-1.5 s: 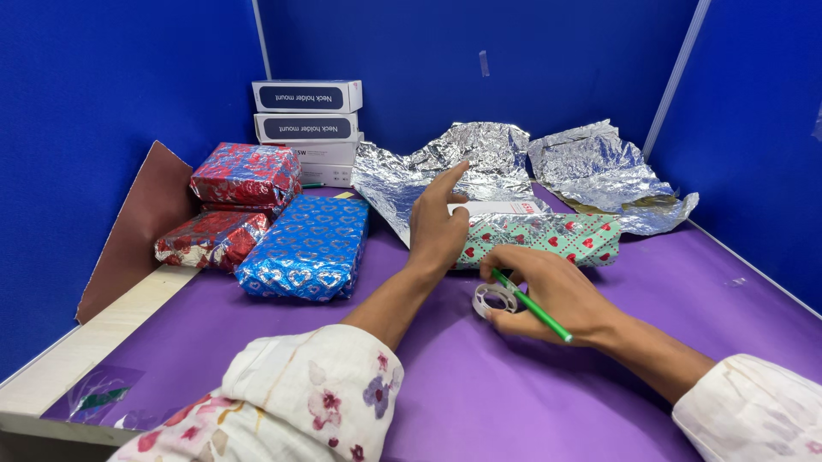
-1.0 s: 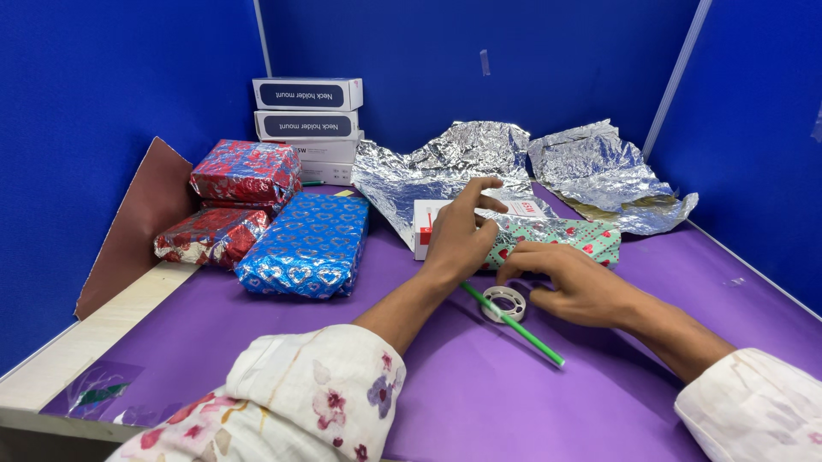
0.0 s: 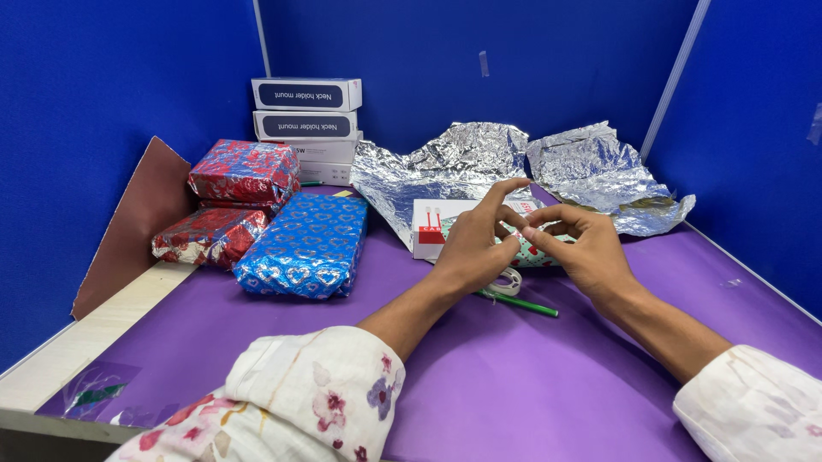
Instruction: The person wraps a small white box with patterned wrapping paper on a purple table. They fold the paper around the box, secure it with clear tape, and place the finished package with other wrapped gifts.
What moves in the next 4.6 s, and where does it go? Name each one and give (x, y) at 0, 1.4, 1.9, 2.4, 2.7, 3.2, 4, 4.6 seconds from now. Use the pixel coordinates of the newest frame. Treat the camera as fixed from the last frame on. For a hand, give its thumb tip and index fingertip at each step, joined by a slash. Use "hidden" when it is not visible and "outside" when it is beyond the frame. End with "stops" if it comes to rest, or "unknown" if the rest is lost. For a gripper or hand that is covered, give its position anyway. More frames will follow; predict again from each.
green heart-patterned foil wrapping paper: (492, 205) (494, 222) (495, 224) (495, 225) (495, 225) (494, 222) (486, 222) (480, 208)
small white box with red print: (469, 221) (469, 221) (469, 221) (469, 221) (469, 221) (469, 221) (470, 216) (471, 202)
left hand: (511, 239)/(523, 180) (500, 246)/(489, 228) (486, 233)/(475, 222) (481, 232)/(473, 224) (481, 234)/(473, 223) (480, 233)/(472, 225) (494, 246)/(467, 216) (491, 223)/(451, 172)
right hand: (527, 236)/(526, 225) (522, 211)/(523, 210) (512, 221)/(517, 198) (508, 209)/(508, 204) (501, 210)/(500, 209) (493, 216)/(498, 183) (502, 257)/(503, 233) (512, 246)/(510, 199)

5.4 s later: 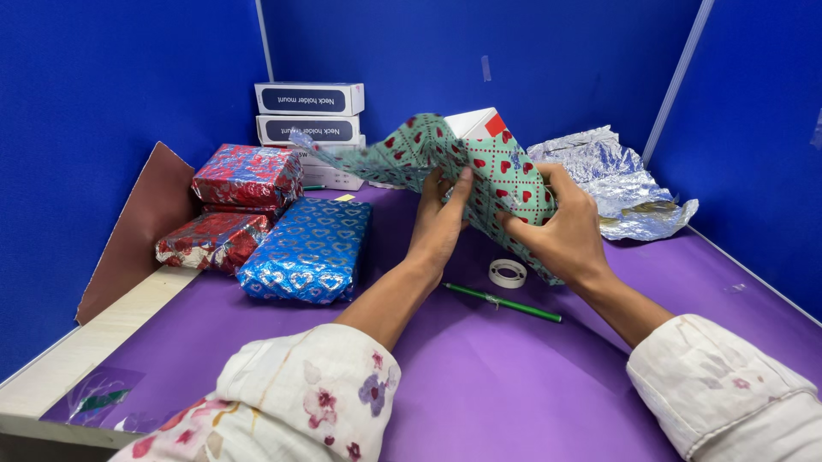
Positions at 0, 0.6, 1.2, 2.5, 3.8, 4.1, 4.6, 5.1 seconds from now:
green heart-patterned foil wrapping paper: (469, 173) (459, 175) (471, 155) (449, 167) (456, 143) (449, 154) (459, 183) (448, 137)
small white box with red print: (478, 127) (472, 135) (482, 104) hidden hidden hidden hidden hidden
left hand: (468, 172)/(446, 163) (438, 161)/(431, 159) (456, 172)/(464, 166) (407, 171)/(468, 175) (442, 168)/(455, 184) (419, 161)/(428, 174) (434, 164)/(417, 129) (475, 190)/(463, 185)
right hand: (501, 217)/(522, 178) (499, 231)/(518, 169) (508, 211)/(540, 151) (491, 250)/(496, 172) (525, 214)/(537, 160) (519, 223)/(525, 178) (532, 221)/(525, 165) (536, 201)/(556, 149)

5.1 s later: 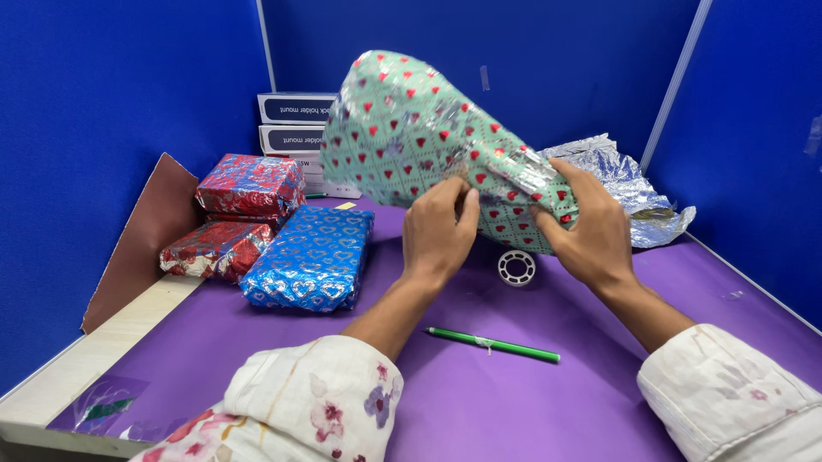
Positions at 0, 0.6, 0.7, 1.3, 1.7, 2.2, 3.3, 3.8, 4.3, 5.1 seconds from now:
green heart-patterned foil wrapping paper: (447, 148) (436, 139) (419, 144) (414, 152) (391, 155) (405, 148) (448, 163) (427, 180) (456, 198) (485, 249)
roll of clear tape: (516, 267) (516, 267) (516, 267) (512, 250) (532, 290) (545, 299) stops
left hand: (475, 200)/(463, 195) (450, 174)/(445, 173) (445, 171)/(434, 172) (439, 171)/(432, 172) (426, 175)/(407, 176) (446, 176)/(428, 177) (446, 171)/(438, 163) (428, 176)/(406, 179) (446, 186)/(444, 187) (491, 225)/(488, 231)
right hand: (535, 210)/(554, 159) (526, 210)/(548, 158) (539, 190)/(576, 147) (509, 251)/(528, 212) (526, 289)/(520, 250) (510, 238)/(522, 183) (498, 244)/(507, 214) (507, 237)/(516, 199) (534, 196)/(512, 225) (555, 199)/(536, 217)

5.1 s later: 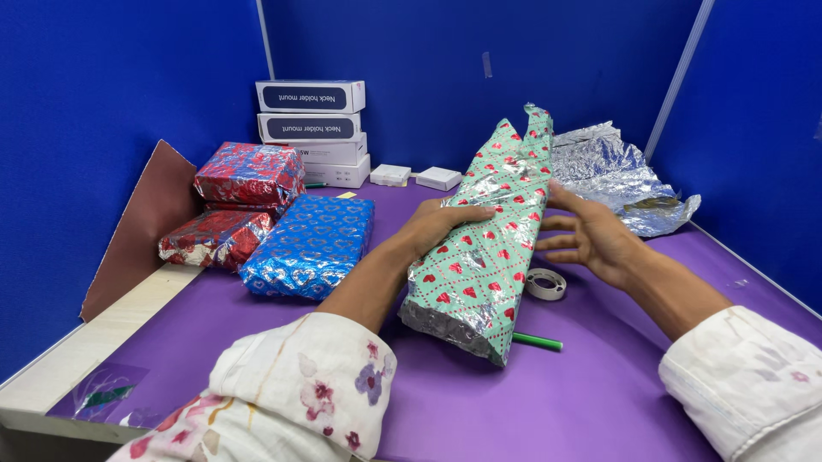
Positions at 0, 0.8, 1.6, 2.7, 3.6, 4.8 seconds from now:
green heart-patterned foil wrapping paper: (485, 237) (435, 194) (441, 224) stops
roll of clear tape: (545, 284) (545, 284) (545, 284) (512, 236) (498, 261) (496, 263)
left hand: (492, 213)/(488, 220) (439, 186)/(433, 204) (499, 224)/(489, 214) (507, 226)/(509, 217) (506, 212)/(504, 201) (512, 233)/(506, 213)
right hand: (556, 187)/(537, 206) (506, 211)/(514, 193) (527, 240)/(514, 223) (519, 254)/(515, 225) (505, 239)/(511, 272) (524, 220)/(529, 188)

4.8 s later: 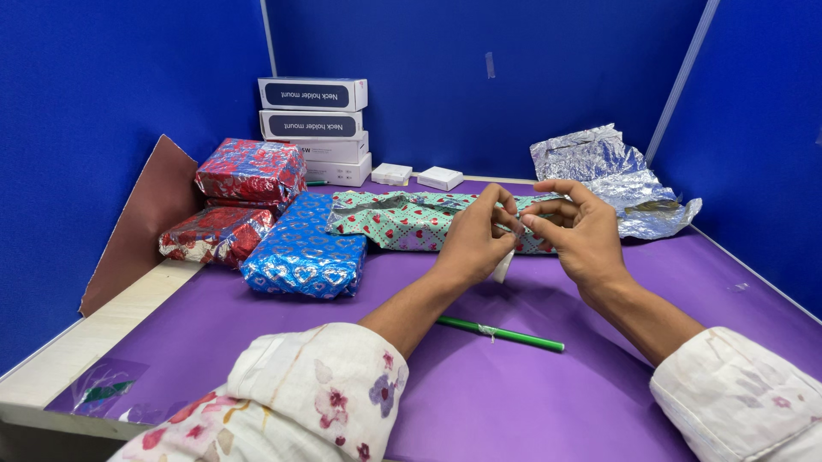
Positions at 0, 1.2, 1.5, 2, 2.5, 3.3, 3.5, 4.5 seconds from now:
roll of clear tape: (503, 264) (485, 245) (494, 251) (496, 253) (498, 257) (496, 241) (500, 259) (511, 296)
green pen: (497, 334) (568, 183) (570, 231) (557, 240) (550, 247) (541, 251) (540, 246) (498, 292)
left hand: (515, 234)/(511, 213) (485, 218)/(493, 200) (493, 221)/(504, 203) (499, 222)/(509, 202) (503, 224)/(514, 204) (497, 219)/(486, 174) (493, 225)/(485, 175) (486, 219)/(489, 183)
right hand: (529, 221)/(534, 189) (545, 222)/(523, 203) (520, 219)/(516, 220) (515, 225)/(514, 227) (510, 225)/(516, 228) (494, 237)/(502, 224) (496, 236)/(505, 236) (520, 275)/(496, 253)

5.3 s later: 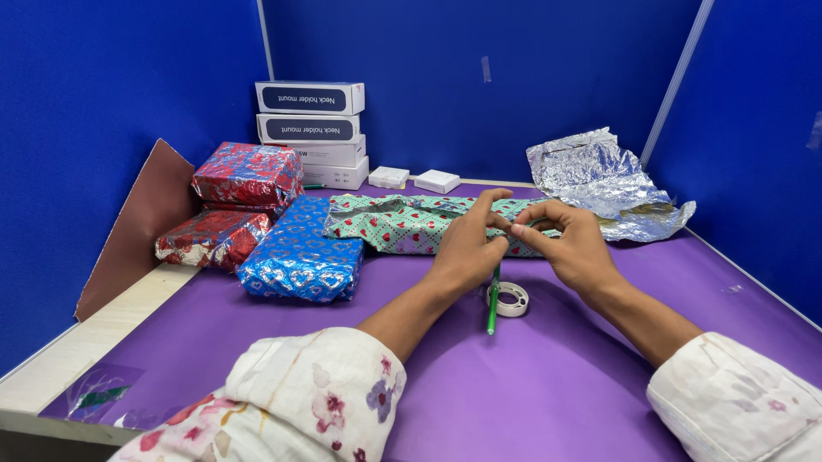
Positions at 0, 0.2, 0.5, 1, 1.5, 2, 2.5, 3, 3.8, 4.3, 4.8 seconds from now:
left hand: (501, 242)/(505, 192) (476, 226)/(472, 173) (473, 248)/(489, 211) (472, 238)/(483, 235) (477, 238)/(491, 232) (476, 241)/(486, 242) (479, 245)/(490, 239) (479, 245)/(491, 239) (480, 252)/(483, 248) (480, 250)/(484, 248) (494, 252)/(503, 243)
right hand: (516, 231)/(517, 225) (516, 231)/(519, 229) (516, 232)/(525, 201) (507, 241)/(509, 209) (518, 246)/(517, 216) (515, 249)/(512, 242) (515, 250)/(512, 237) (515, 255)/(512, 242) (508, 245)/(504, 237) (502, 235)/(504, 219) (521, 228)/(523, 205)

